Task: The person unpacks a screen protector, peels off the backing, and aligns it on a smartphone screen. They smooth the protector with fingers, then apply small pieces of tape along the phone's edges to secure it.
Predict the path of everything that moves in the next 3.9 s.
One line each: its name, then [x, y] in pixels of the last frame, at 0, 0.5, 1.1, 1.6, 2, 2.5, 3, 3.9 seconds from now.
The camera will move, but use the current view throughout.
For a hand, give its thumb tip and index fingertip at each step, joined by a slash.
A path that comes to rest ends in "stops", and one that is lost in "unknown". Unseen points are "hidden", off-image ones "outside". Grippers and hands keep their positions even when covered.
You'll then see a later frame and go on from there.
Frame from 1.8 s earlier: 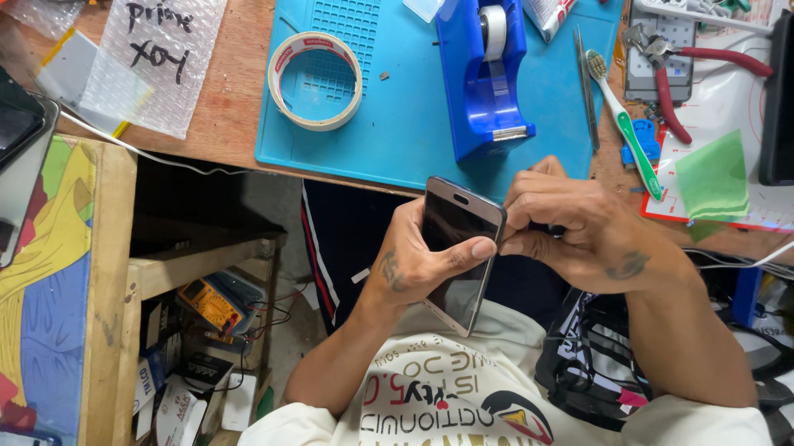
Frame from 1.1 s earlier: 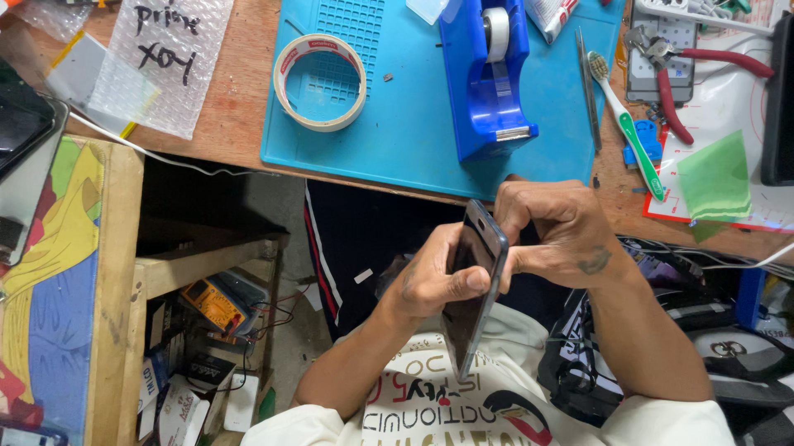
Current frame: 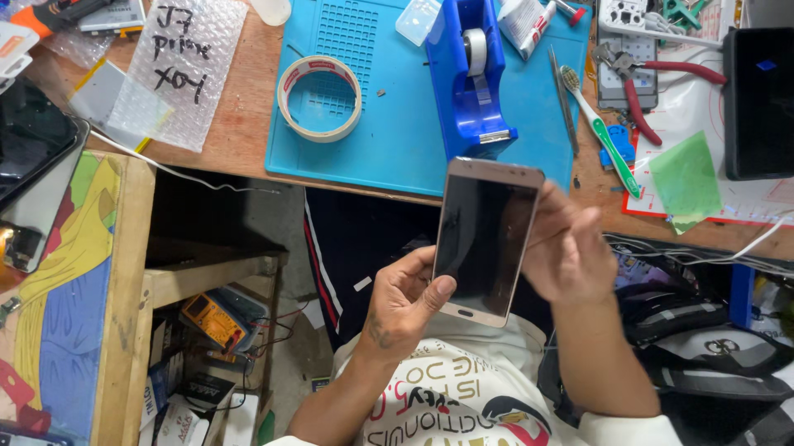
gold smartphone: [486, 242] [486, 245] [511, 245] [508, 248] [507, 251] [508, 253] [507, 254] [501, 256]
left hand: [452, 283]/[463, 253] [460, 288]/[466, 256] [483, 324]/[480, 280] [480, 325]/[471, 296] [477, 325]/[472, 308] [475, 324]/[479, 298] [475, 326]/[477, 304] [484, 327]/[441, 237]
right hand: [587, 212]/[509, 174] [539, 214]/[456, 202] [571, 213]/[484, 205] [570, 220]/[480, 211] [570, 225]/[476, 212] [582, 237]/[482, 216] [573, 232]/[474, 216] [559, 232]/[469, 220]

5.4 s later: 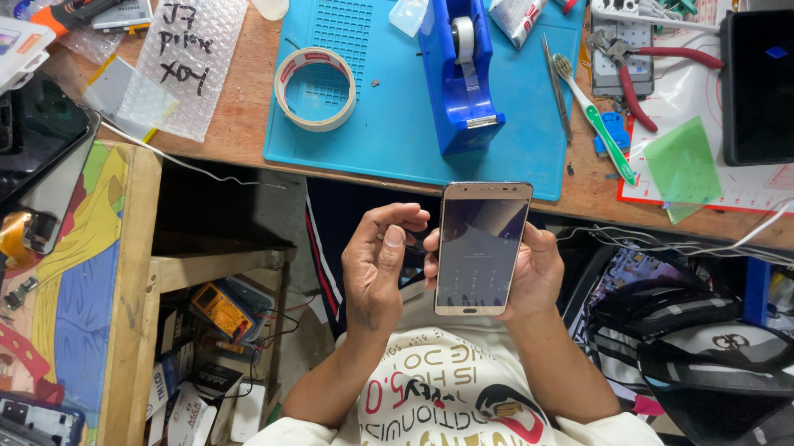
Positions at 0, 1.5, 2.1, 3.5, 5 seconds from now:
gold smartphone: [481, 249] [494, 244] [480, 257] [475, 258] [491, 233]
left hand: [398, 231]/[415, 211] [419, 291]/[438, 234] [465, 303]/[439, 203] [458, 235]/[445, 196] [492, 318]/[428, 207]
right hand: [537, 221]/[450, 211] [555, 220]/[463, 211] [541, 236]/[464, 224] [537, 234]/[473, 228] [564, 209]/[468, 193]

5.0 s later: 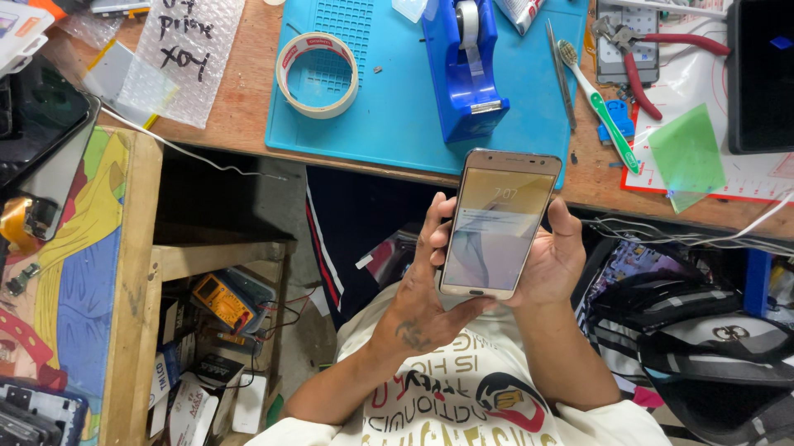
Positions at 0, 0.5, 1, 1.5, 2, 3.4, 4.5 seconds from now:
gold smartphone: [496, 224] [499, 231] [502, 234] [491, 254] [481, 259] [473, 267] [534, 223]
left hand: [496, 310]/[433, 198] [497, 312]/[440, 203] [498, 313]/[442, 204] [429, 244]/[442, 205] [441, 208]/[445, 208] [422, 212]/[418, 221] [478, 257]/[492, 249]
right hand: [570, 201]/[474, 184] [562, 211]/[474, 193] [568, 217]/[471, 201] [552, 228]/[465, 215] [541, 236]/[452, 228] [561, 240]/[445, 242] [612, 206]/[515, 178]

